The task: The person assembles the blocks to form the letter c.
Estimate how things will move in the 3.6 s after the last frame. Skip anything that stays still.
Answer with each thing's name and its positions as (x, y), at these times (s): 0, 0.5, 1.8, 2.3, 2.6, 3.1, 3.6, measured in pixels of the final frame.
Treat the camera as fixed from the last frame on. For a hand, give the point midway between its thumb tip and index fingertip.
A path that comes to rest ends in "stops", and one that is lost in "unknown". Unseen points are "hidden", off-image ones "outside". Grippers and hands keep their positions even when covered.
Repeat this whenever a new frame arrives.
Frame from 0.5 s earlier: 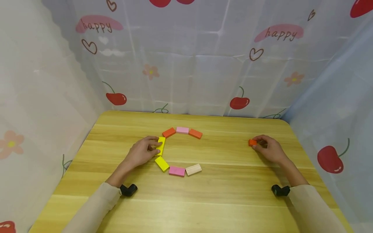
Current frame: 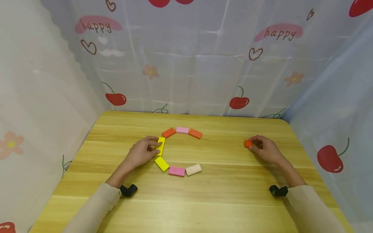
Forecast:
orange-red block: (249, 143) (244, 146) (223, 156) (218, 158) (215, 158) (210, 159) (206, 161)
right hand: (250, 144) (245, 146) (224, 156) (219, 157) (216, 158) (212, 158) (208, 160)

